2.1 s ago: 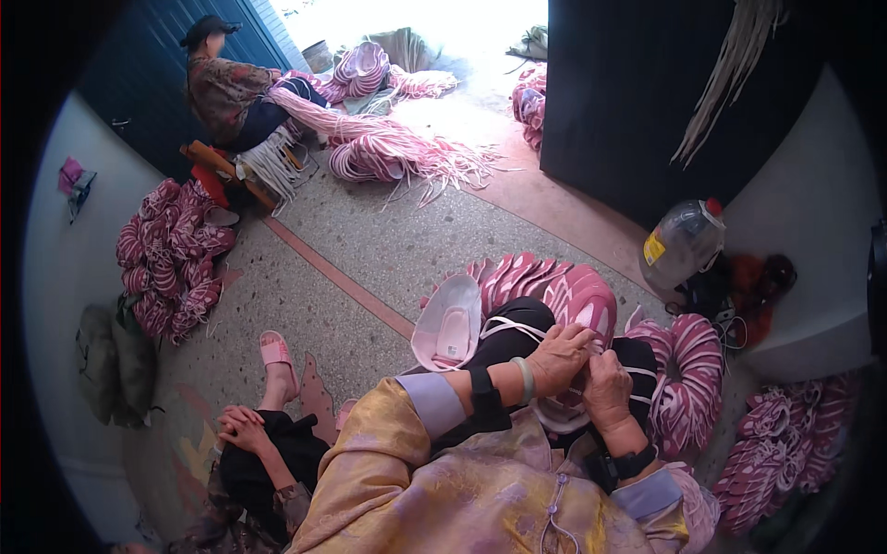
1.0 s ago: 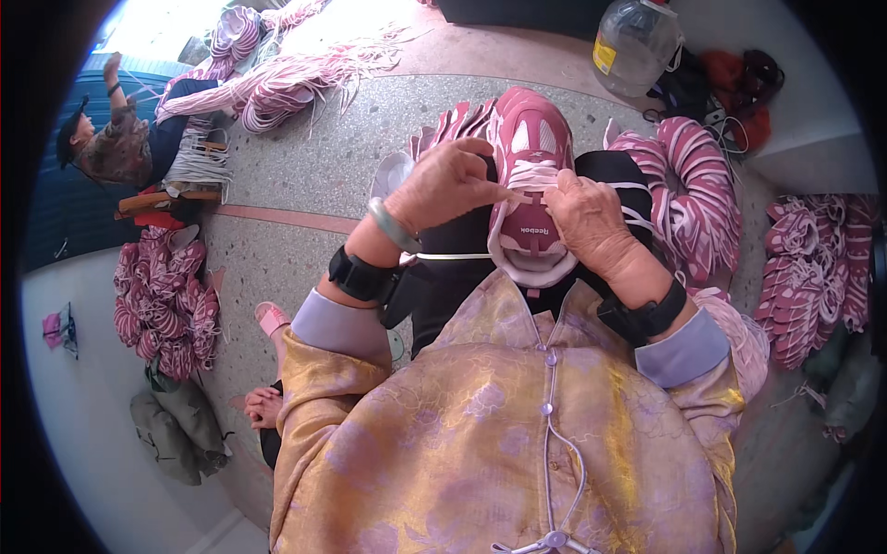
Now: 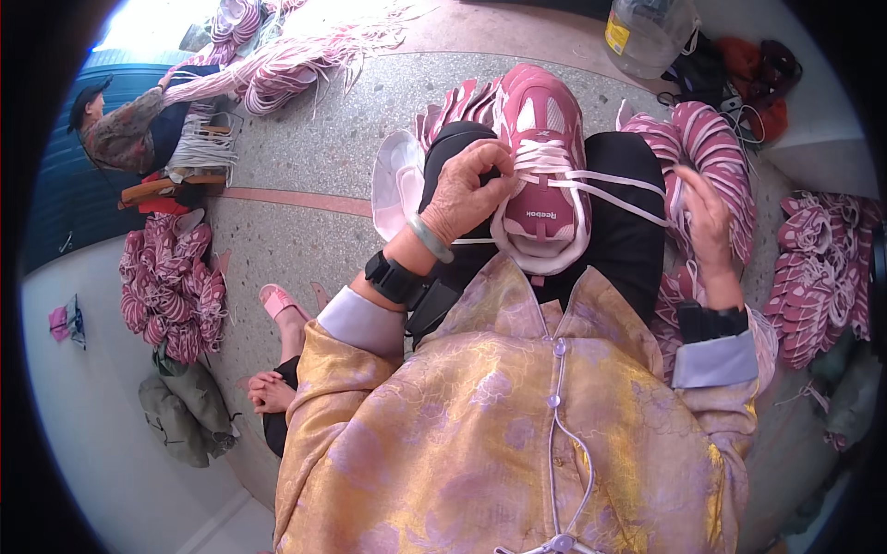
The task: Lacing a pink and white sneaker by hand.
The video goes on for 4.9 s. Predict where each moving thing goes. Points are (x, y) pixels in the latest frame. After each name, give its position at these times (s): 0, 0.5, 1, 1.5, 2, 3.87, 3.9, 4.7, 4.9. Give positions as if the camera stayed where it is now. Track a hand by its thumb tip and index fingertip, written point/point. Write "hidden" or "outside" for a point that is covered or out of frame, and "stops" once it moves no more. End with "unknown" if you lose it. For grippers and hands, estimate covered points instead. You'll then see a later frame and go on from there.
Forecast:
pale pink shoelace: (550, 169) (544, 162) (543, 162) (541, 162) (546, 162) (589, 165) (588, 163) (568, 172) (559, 167)
left hand: (513, 187)/(509, 172) (523, 194)/(531, 181) (519, 189)/(535, 180) (515, 192)/(535, 182) (518, 184)/(532, 175) (577, 183)/(576, 172) (576, 181)/(574, 173) (581, 150)/(571, 167) (574, 136)/(567, 150)
right hand: (688, 186)/(679, 166) (567, 201)/(566, 196) (571, 190)/(566, 186) (566, 187)/(563, 183) (564, 192)/(567, 182) (611, 159)/(612, 150) (615, 159)/(617, 150) (581, 184)/(581, 174) (586, 190)/(586, 180)

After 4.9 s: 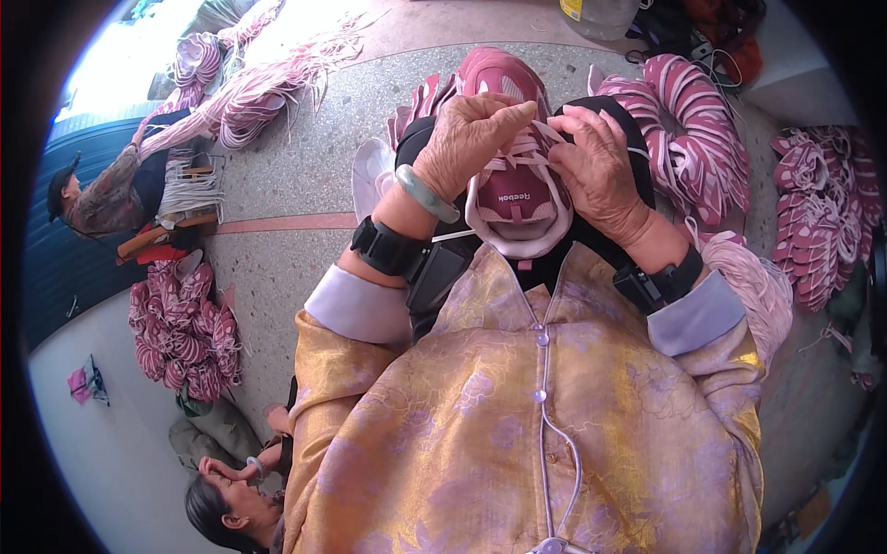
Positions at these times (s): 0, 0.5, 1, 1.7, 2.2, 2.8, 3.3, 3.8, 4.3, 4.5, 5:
pale pink shoelace: (527, 145) (516, 148) (515, 152) (512, 154) (517, 152) (518, 153) (516, 153) (517, 151) (512, 153) stops
left hand: (534, 111)/(532, 127) (525, 104)/(532, 122) (515, 97)/(533, 111) (454, 153)/(455, 146) (465, 161)/(462, 155) (473, 165)/(469, 162) (472, 163)/(467, 162) (470, 165)/(466, 169) (449, 165)/(441, 178) (429, 166)/(425, 181) (391, 182)/(389, 197)
right hand: (560, 164)/(558, 153) (555, 176)/(545, 165) (629, 247)/(640, 239) (586, 148)/(587, 130) (535, 109)/(540, 115) (570, 92)/(570, 92) (578, 112)/(556, 96) (584, 85)/(584, 75) (579, 88)/(562, 79) (568, 90)/(555, 83) (544, 101)/(537, 91)

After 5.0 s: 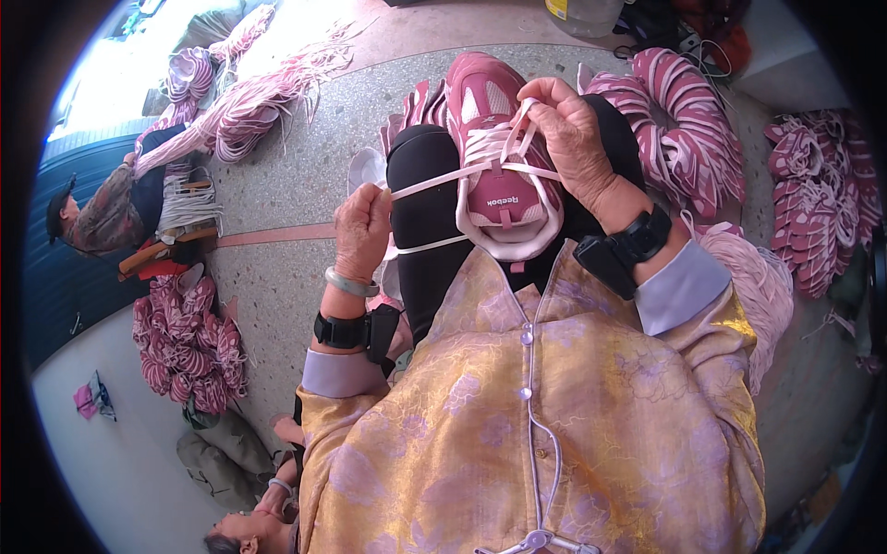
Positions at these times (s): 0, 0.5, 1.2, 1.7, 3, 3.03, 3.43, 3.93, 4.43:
left hand: (384, 191)/(383, 206) (355, 205)/(345, 216) (293, 210)/(290, 218) (343, 224)/(335, 211) (238, 250)/(238, 252) (231, 250)/(231, 253) (375, 198)/(383, 217) (432, 161)/(447, 167) (431, 176)/(445, 178)
right hand: (530, 104)/(522, 94) (533, 132)/(517, 128) (511, 154)/(499, 136) (552, 163)/(548, 150) (839, 153)/(837, 138) (836, 145)/(834, 132) (598, 182)/(595, 193) (550, 148)/(542, 145) (545, 157)/(546, 153)

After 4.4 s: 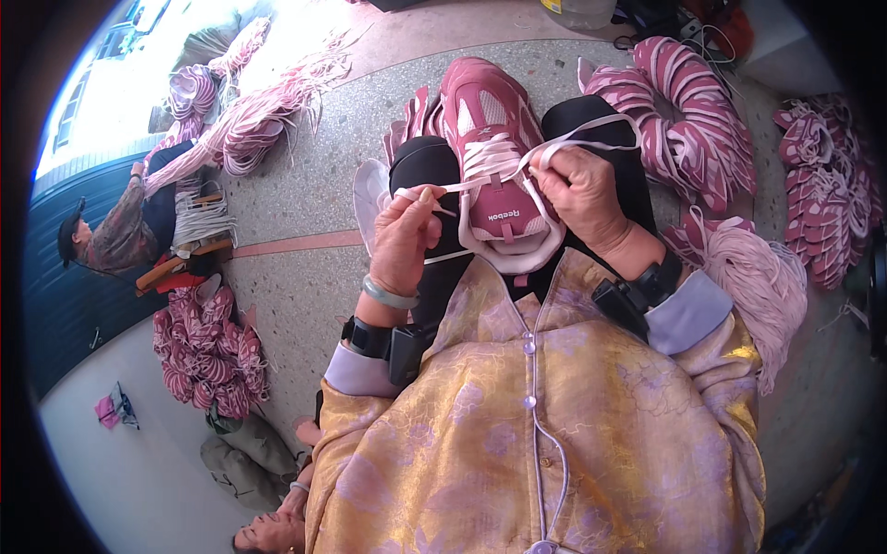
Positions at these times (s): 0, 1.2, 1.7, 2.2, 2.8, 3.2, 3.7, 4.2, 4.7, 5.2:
left hand: (426, 193)/(441, 194) (470, 170)/(456, 169) (473, 168)/(457, 165) (482, 169)/(460, 169) (496, 165)/(474, 160) (478, 184)/(454, 166) (475, 205)/(474, 178) (462, 168)/(456, 152) (451, 156)/(454, 161) (374, 133)/(408, 133)
right hand: (539, 167)/(540, 162) (512, 201)/(491, 177) (514, 202)/(493, 175) (521, 202)/(504, 176) (516, 198)/(500, 175) (499, 191)/(496, 180) (486, 190)/(488, 184) (696, 207)/(696, 203) (575, 192)/(569, 162) (557, 200)/(560, 185)

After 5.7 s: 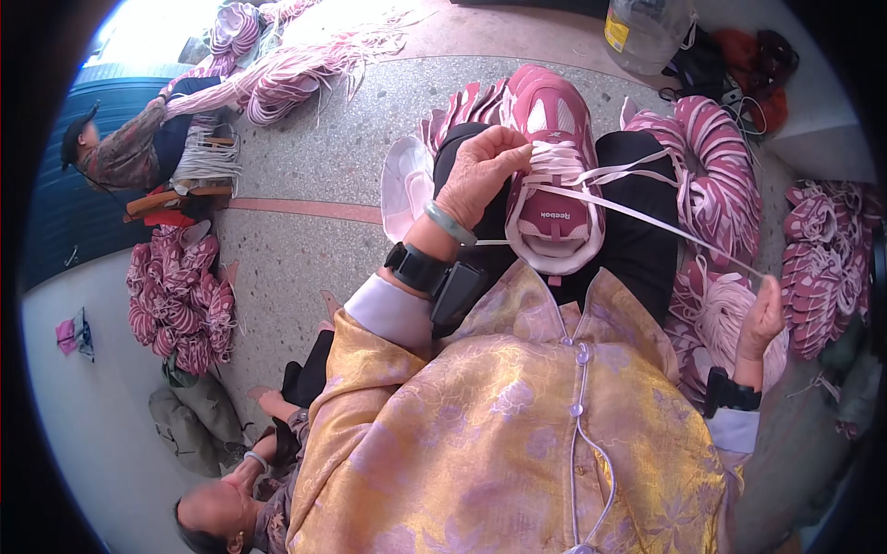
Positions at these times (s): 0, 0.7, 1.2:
pale pink shoelace: (557, 170) (586, 171) (585, 169)
left hand: (529, 147)/(530, 148) (573, 182)/(573, 172) (575, 193)/(577, 178)
right hand: (757, 280)/(761, 272) (580, 215)/(595, 171) (599, 200)/(588, 173)

